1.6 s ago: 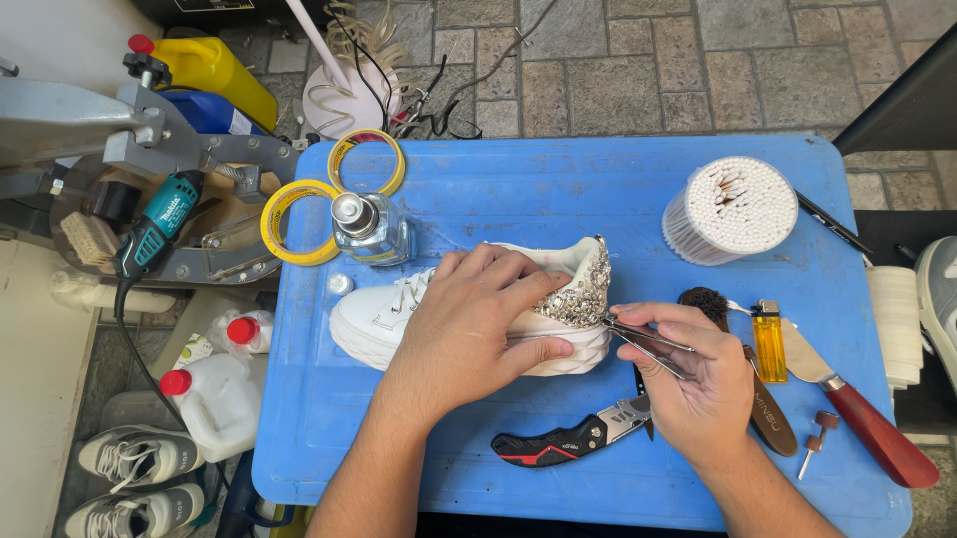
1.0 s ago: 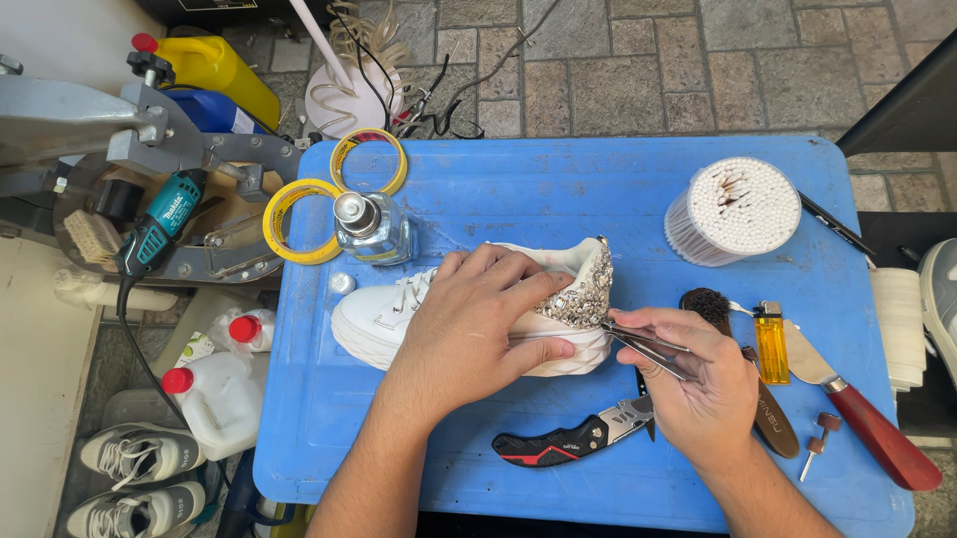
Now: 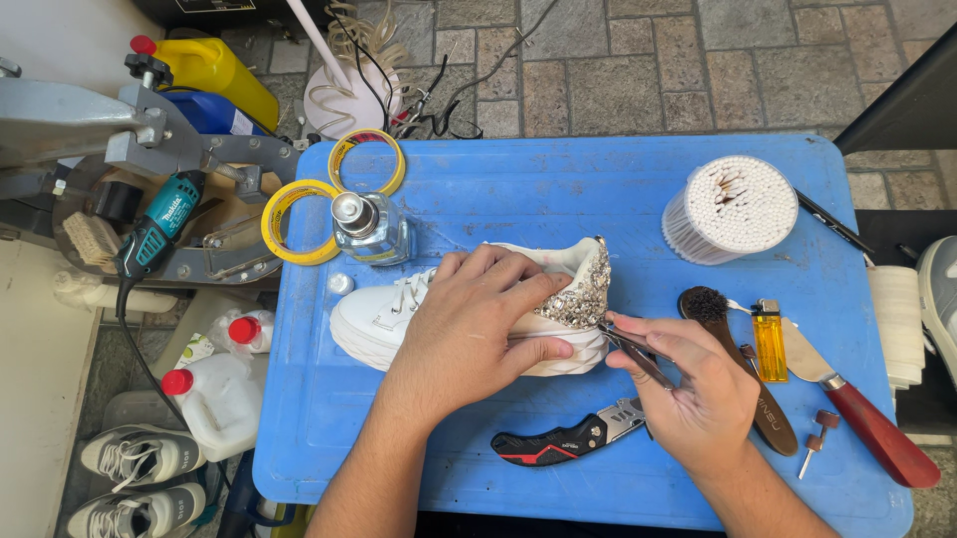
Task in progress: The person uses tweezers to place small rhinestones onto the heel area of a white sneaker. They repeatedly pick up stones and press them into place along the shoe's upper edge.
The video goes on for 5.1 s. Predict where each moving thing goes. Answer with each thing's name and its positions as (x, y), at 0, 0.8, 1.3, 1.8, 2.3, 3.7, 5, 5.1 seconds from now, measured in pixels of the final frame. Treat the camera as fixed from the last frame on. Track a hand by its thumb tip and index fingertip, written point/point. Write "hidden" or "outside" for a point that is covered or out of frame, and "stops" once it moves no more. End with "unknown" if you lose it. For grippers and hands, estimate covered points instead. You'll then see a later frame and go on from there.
metal clipper-style tweezers: (637, 348) (604, 364) (651, 340) (647, 342) (641, 349) (638, 353) (640, 351) (651, 345)
right hand: (614, 353)/(653, 329) (595, 349)/(608, 344) (628, 348)/(665, 321) (626, 351)/(663, 324) (618, 350)/(650, 328) (601, 364)/(659, 349) (610, 360)/(657, 336) (622, 354)/(665, 330)

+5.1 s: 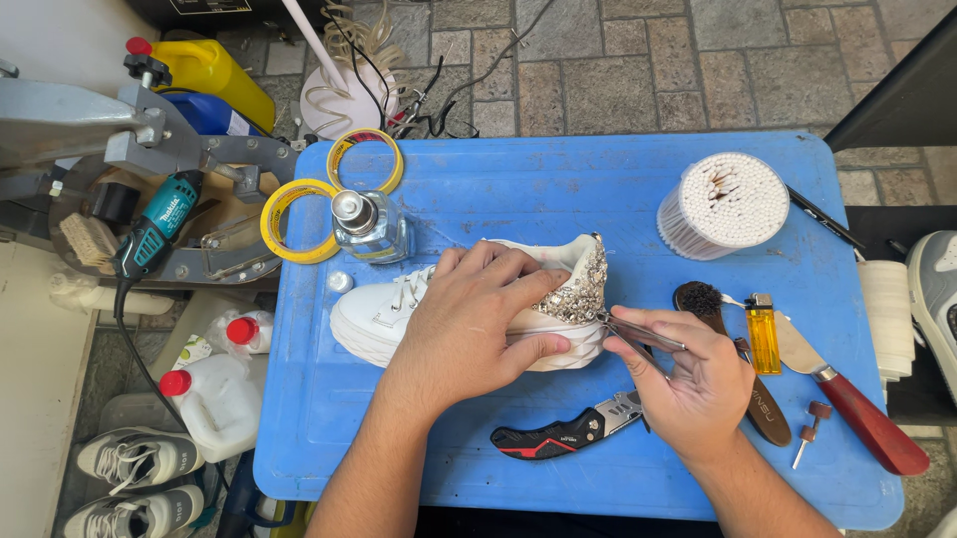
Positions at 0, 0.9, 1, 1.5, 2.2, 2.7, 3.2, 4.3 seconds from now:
metal clipper-style tweezers: (644, 335) (624, 347) (624, 347) (612, 364) (607, 359) (615, 357) (643, 339) (617, 362)
right hand: (616, 344)/(658, 320) (602, 349)/(640, 327) (604, 346)/(643, 324) (583, 353)/(638, 346) (581, 350)/(627, 349) (590, 347)/(636, 341) (606, 351)/(657, 331) (592, 351)/(643, 345)

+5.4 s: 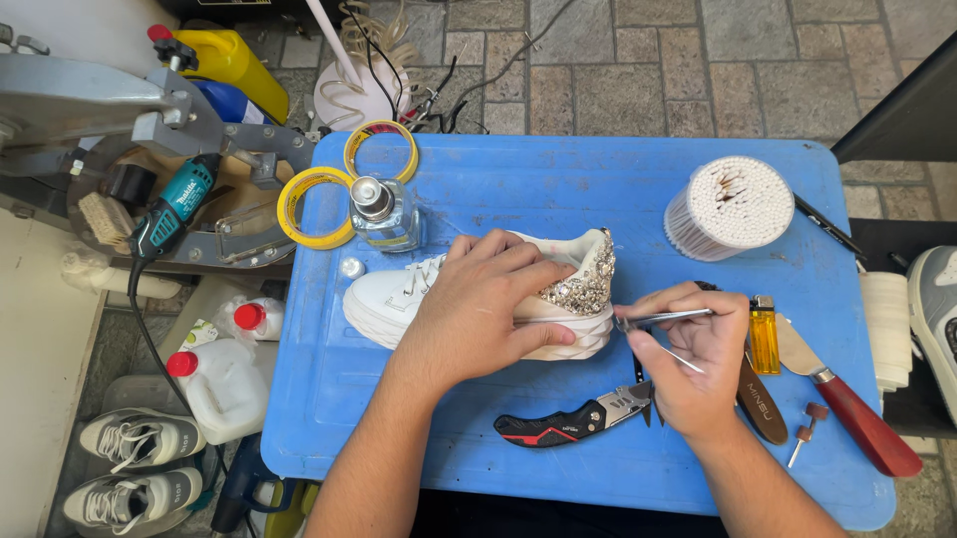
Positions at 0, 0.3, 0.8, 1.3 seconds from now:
white sneaker with rhinestone heel: (486, 299) (505, 310) (545, 318) (553, 288)
metal clipper-style tweezers: (662, 326) (679, 325) (686, 327) (659, 327)
left hand: (570, 348)/(568, 272) (569, 371)/(575, 302) (555, 391)/(561, 350) (537, 351)/(554, 337)
right hand: (637, 338)/(681, 310) (649, 335)/(656, 308) (654, 330)/(651, 300) (627, 329)/(617, 287)

